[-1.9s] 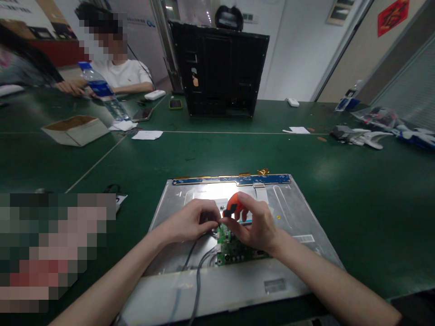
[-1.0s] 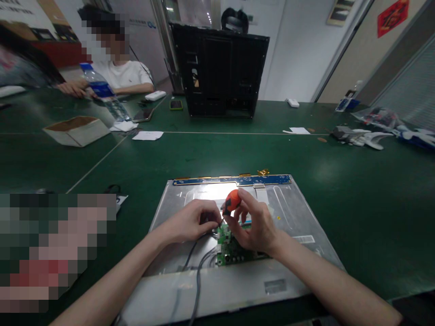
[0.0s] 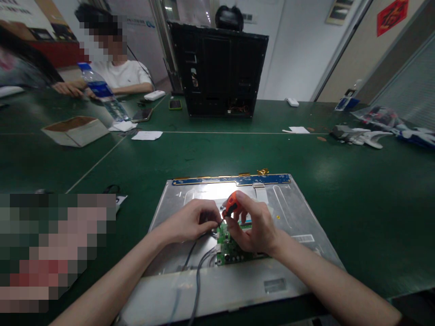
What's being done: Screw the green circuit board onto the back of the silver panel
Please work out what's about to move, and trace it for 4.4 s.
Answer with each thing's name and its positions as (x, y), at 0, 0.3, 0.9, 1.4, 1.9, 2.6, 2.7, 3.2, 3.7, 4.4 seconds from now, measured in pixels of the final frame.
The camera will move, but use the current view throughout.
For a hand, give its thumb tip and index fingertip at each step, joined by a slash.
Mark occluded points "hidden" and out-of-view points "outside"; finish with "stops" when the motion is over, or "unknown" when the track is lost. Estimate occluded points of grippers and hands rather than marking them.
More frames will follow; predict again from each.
orange and black screwdriver: (230, 207) (232, 206) (231, 206) (227, 208) (230, 195) (235, 199) (236, 200) (232, 201) (227, 199) (229, 202)
right hand: (170, 222)/(174, 200) (170, 221)/(179, 198) (168, 224)/(180, 198) (166, 223)/(172, 196) (156, 206)/(160, 190) (154, 207)/(167, 204) (155, 208)/(168, 204) (164, 211)/(166, 201) (157, 208)/(164, 205) (162, 209)/(164, 205)

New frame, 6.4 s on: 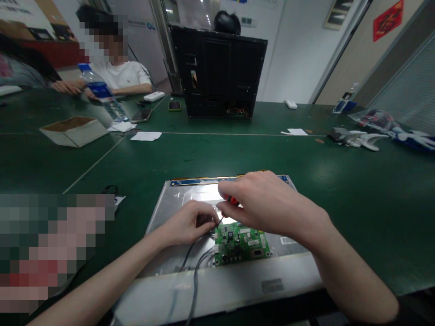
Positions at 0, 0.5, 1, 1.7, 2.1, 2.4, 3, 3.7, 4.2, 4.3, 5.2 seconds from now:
left hand: (154, 228)/(156, 231) (154, 228)/(155, 232) (153, 227)/(152, 234) stops
right hand: (159, 206)/(168, 209) (155, 212)/(166, 212) (160, 213)/(159, 204) (156, 215)/(160, 207) (162, 210)/(163, 207) (165, 210)/(164, 207) (158, 217)/(161, 210) (158, 219)/(162, 214) (158, 216)/(162, 214) (161, 215)/(161, 210) (159, 214)/(164, 212)

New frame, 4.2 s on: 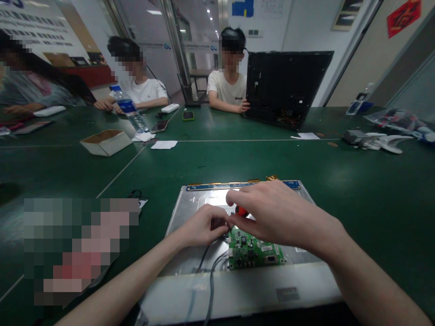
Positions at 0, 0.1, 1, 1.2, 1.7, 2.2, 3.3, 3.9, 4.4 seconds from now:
right hand: (172, 220)/(175, 218) (175, 218)/(174, 214) (173, 218)/(177, 216) (177, 218)/(174, 212) (176, 215)/(176, 212) (172, 216)/(177, 215) (169, 225)/(169, 211) (168, 222)/(172, 214) (171, 219)/(173, 213)

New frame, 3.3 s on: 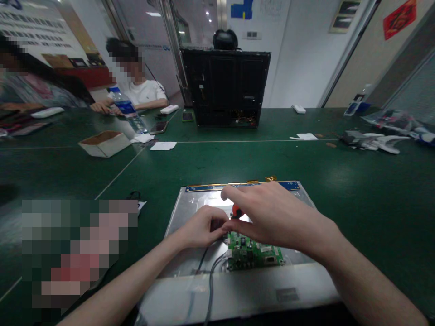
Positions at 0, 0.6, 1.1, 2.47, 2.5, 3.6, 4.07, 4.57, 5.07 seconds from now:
right hand: (167, 226)/(168, 212) (166, 223)/(171, 215) (170, 220)/(171, 214) (174, 220)/(174, 215) (174, 220)/(173, 214) (171, 220)/(171, 214) stops

